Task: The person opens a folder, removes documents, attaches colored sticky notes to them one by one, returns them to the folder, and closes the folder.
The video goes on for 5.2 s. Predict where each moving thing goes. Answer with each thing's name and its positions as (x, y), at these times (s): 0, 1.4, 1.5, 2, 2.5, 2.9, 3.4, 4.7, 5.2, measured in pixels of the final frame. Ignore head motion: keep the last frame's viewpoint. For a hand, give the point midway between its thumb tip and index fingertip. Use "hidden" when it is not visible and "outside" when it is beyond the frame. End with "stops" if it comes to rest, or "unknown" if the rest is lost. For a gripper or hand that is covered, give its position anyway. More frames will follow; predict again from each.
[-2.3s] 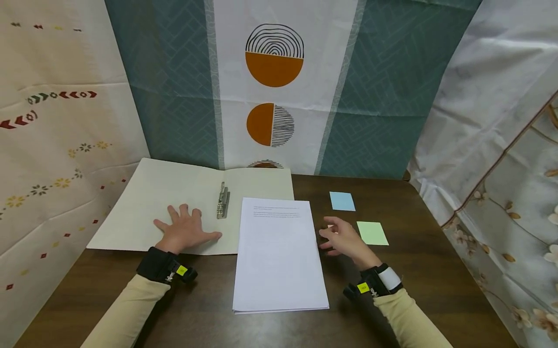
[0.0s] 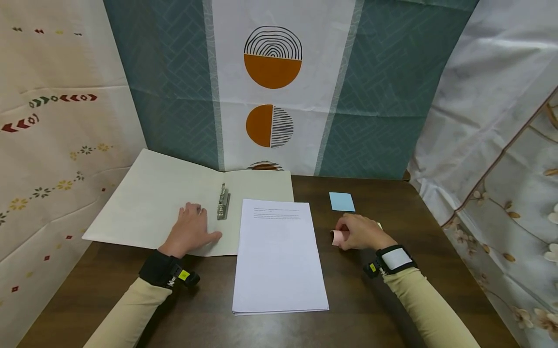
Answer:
pink sticky note pad: (339, 237) (344, 214) (340, 214) (319, 210) (302, 210) (295, 209) (281, 209) (278, 196) (281, 198)
left hand: (208, 226) (229, 211) (232, 211) (257, 206) (274, 205) (276, 205) (281, 217) (265, 203) (268, 210)
right hand: (337, 239) (340, 209) (337, 209) (314, 206) (296, 209) (293, 210) (284, 213) (300, 200) (291, 201)

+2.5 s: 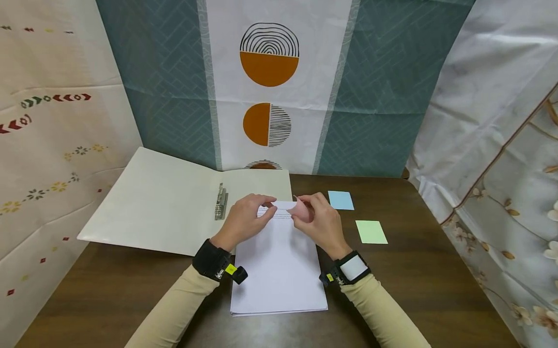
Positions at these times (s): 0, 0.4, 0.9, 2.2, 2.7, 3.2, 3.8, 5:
pink sticky note pad: (300, 210) (292, 209) (278, 209) (276, 195) (278, 198) (285, 207) (284, 207) (278, 202)
left hand: (271, 205) (273, 205) (279, 217) (262, 203) (266, 210) (279, 224) (280, 222) (269, 214)
right hand: (293, 209) (291, 210) (282, 213) (298, 200) (289, 201) (284, 202) (284, 202) (291, 200)

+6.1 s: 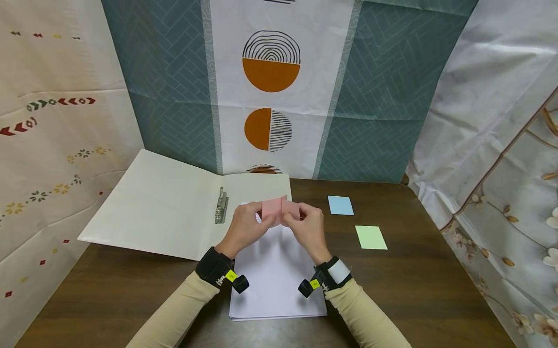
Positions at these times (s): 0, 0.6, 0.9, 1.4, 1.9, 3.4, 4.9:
pink sticky note pad: (272, 211) (273, 209) (271, 208) (265, 205) (244, 195) (230, 239) (208, 280)
single pink sticky note: (291, 211) (294, 210) (294, 209) (293, 208) (309, 202) stops
left hand: (268, 217) (265, 215) (263, 212) (258, 208) (241, 195) (224, 243) (204, 283)
right hand: (284, 214) (289, 213) (290, 214) (294, 214) (308, 208) stops

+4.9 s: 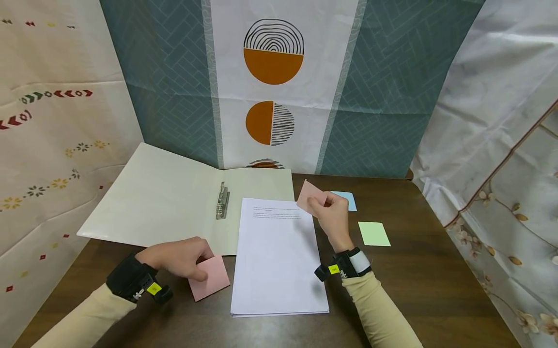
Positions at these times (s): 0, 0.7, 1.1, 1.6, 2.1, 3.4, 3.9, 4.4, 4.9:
single pink sticky note: (311, 198) (310, 199) (310, 198) (310, 198) (305, 197) (300, 201) (296, 202) (292, 206) (286, 209)
left hand: (205, 280) (204, 283) (203, 276) (209, 267) (220, 251) (251, 227) (254, 221) (262, 215) (268, 206)
right hand: (312, 204) (311, 205) (311, 206) (310, 205) (305, 201) (303, 204) (300, 205) (294, 208) (291, 211)

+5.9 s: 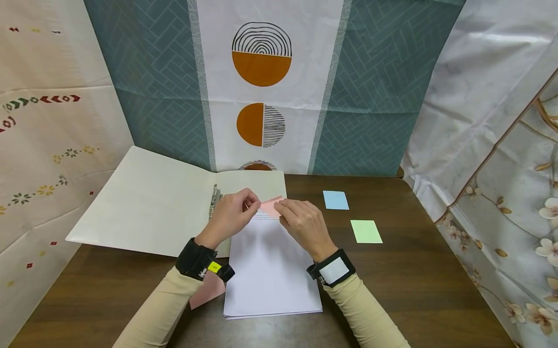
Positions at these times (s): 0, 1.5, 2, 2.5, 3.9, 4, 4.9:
single pink sticky note: (272, 208) (276, 218) (277, 228) (274, 247) (274, 269) (274, 268) (275, 262)
left hand: (254, 205) (259, 207) (258, 219) (256, 241) (258, 257) (258, 257) (258, 249)
right hand: (276, 210) (283, 208) (284, 220) (283, 242) (284, 255) (284, 255) (272, 255)

